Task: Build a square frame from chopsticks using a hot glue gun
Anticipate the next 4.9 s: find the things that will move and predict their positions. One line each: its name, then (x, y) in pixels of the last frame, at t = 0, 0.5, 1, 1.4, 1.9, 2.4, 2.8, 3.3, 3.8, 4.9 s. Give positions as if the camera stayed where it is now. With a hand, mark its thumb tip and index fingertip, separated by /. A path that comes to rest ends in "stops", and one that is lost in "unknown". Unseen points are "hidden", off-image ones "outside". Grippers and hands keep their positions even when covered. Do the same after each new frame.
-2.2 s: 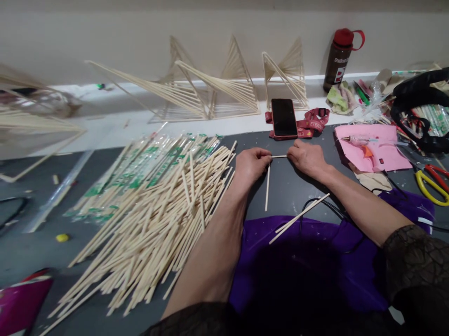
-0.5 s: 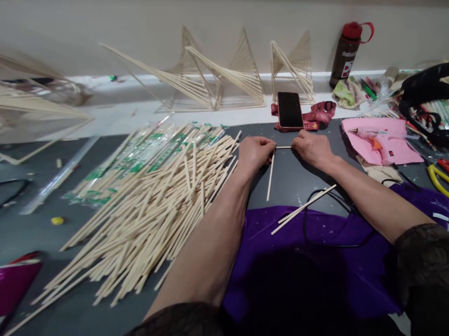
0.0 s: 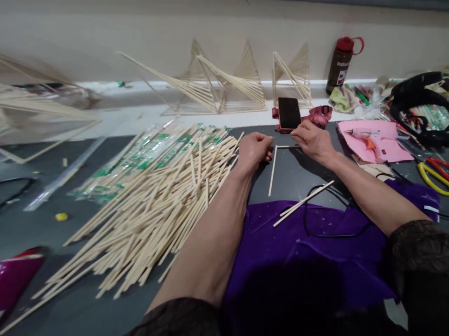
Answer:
L-shaped glued chopstick frame: (282, 147) (300, 137) (293, 139) (288, 140) (286, 141) (285, 146) (278, 154) (288, 146) (287, 147) (285, 149)
right hand: (295, 135)/(291, 136) (308, 120)/(304, 125) (291, 123)/(288, 127) (296, 56)/(292, 65) (294, 150)/(299, 158) (291, 164)/(293, 169) (279, 157)/(279, 161) (333, 134)/(329, 134) (321, 143)/(317, 143) (315, 142)/(310, 140)

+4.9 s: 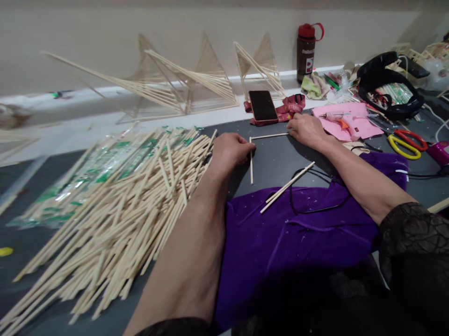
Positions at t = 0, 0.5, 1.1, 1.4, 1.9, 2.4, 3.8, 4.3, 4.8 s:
wooden chopstick: (290, 182) (287, 191) (289, 221) (279, 178) (271, 144) (293, 129) (280, 155) (281, 158) (318, 103)
wooden chopstick: (278, 195) (280, 202) (282, 235) (274, 181) (260, 141) (264, 150) (273, 155) (276, 159) (284, 166)
left hand: (252, 148)/(250, 151) (258, 133)/(258, 137) (291, 164)/(296, 162) (280, 163)/(280, 155) (270, 129)/(262, 135) (272, 138)/(266, 135) (285, 148)/(276, 157) (290, 152)/(281, 158) (292, 159)/(286, 164)
right hand: (292, 130)/(287, 130) (296, 185)/(294, 189) (295, 210)/(301, 212) (292, 181)/(294, 184) (260, 146)/(270, 148) (284, 126)/(287, 119) (271, 143)/(277, 150) (271, 144)/(279, 149) (314, 74)/(320, 94)

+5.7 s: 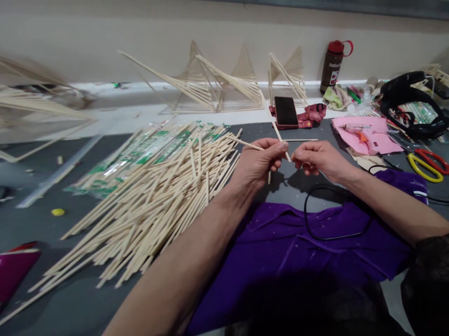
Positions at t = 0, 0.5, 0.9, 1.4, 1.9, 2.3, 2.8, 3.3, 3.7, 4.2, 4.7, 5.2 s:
wooden chopstick: (281, 139) (278, 129) (280, 136) (274, 134) (283, 140) (283, 134) (295, 140) (310, 137) (302, 147) (302, 150) (317, 141) (316, 141)
wooden chopstick: (258, 148) (257, 151) (257, 151) (263, 147) (272, 145) (272, 146) (281, 159) (243, 129) (247, 172) (252, 178) (255, 175) (265, 158)
left hand: (294, 145)/(282, 150) (294, 147)/(283, 152) (296, 146)/(284, 151) (300, 150)/(286, 156) (297, 148)/(286, 155) (300, 149)/(288, 155) (310, 161)/(298, 166) (259, 124)/(255, 119) (253, 166)/(255, 153) (256, 171)/(259, 163) (258, 169)/(258, 161) (277, 147)/(278, 144)
right hand: (291, 153)/(295, 161) (292, 160)/(296, 170) (294, 160)/(296, 169) (297, 159)/(299, 166) (334, 106)/(343, 121) (384, 57)/(383, 83) (288, 144)/(296, 150) (301, 136)/(311, 143) (297, 149)/(304, 155) (299, 152)/(304, 156) (312, 140)/(314, 133) (313, 142)/(311, 134)

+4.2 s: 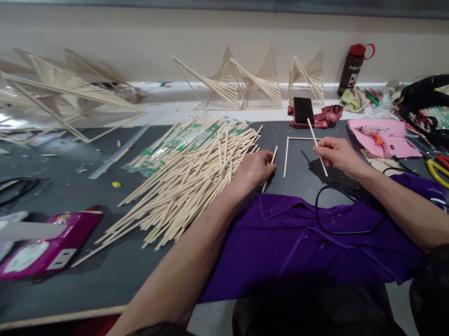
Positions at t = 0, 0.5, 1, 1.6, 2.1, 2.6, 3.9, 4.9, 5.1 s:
wooden chopstick: (317, 147) (332, 140) (331, 140) (316, 150) (318, 131) (319, 139) (316, 137) stops
wooden chopstick: (269, 170) (271, 167) (278, 156) stops
pink hot glue gun: (379, 136) (379, 136) (379, 136) (379, 136) (379, 136) (379, 136) (358, 77) (323, 103) (322, 103)
left hand: (272, 166)/(275, 159) (274, 163)/(274, 156) (293, 143)/(295, 141) (313, 112)/(308, 122) (329, 128)/(329, 131) (324, 132)/(329, 134) (326, 127)/(326, 134) (334, 132)/(324, 142) (333, 134)/(321, 143)
right hand: (313, 149)/(318, 154) (327, 140)/(329, 133) (328, 141)/(326, 133) (313, 153)/(311, 151) (333, 142)/(330, 143) (381, 148)/(388, 149) (356, 95)/(352, 97) (323, 114)/(315, 113) (323, 115)/(316, 115)

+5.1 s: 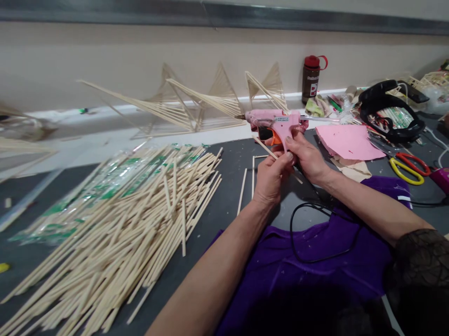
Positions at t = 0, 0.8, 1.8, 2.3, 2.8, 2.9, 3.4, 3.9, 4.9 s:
pink hot glue gun: (278, 124) (290, 122) (301, 115) (302, 113) (302, 113) (302, 114) (303, 114) (302, 115) (323, 112)
left hand: (296, 153)/(288, 164) (300, 156)/(294, 160) (282, 146)/(288, 156) stops
right hand: (282, 137)/(276, 135) (290, 128)/(285, 130) (298, 117)/(305, 128) (296, 116)/(307, 130) (296, 118)/(308, 132) (295, 119)/(308, 132) (295, 119)/(307, 131) (295, 119)/(307, 134) (324, 130)/(322, 121)

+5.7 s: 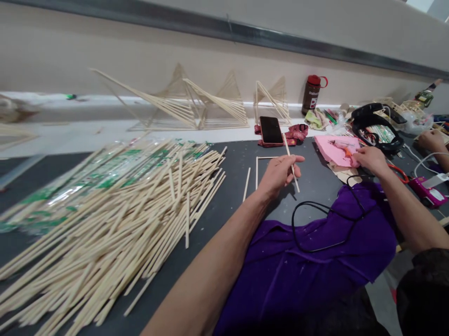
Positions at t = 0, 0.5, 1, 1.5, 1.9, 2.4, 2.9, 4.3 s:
L-shaped glued chopstick frame: (264, 158) (264, 158) (264, 158) (264, 158) (290, 158) (289, 158) stops
wooden chopstick: (291, 162) (298, 167) (313, 167) (311, 172) stops
left hand: (296, 157)/(304, 161) (303, 165)/(311, 171) (284, 155)/(287, 151) (274, 150)/(278, 147) (284, 158)/(284, 159) (282, 156)/(282, 159) (280, 153)/(280, 156) (281, 153)/(282, 155)
right hand: (354, 155)/(358, 156) (297, 154)/(297, 158) (308, 154)/(310, 156) (306, 160)/(305, 162) stops

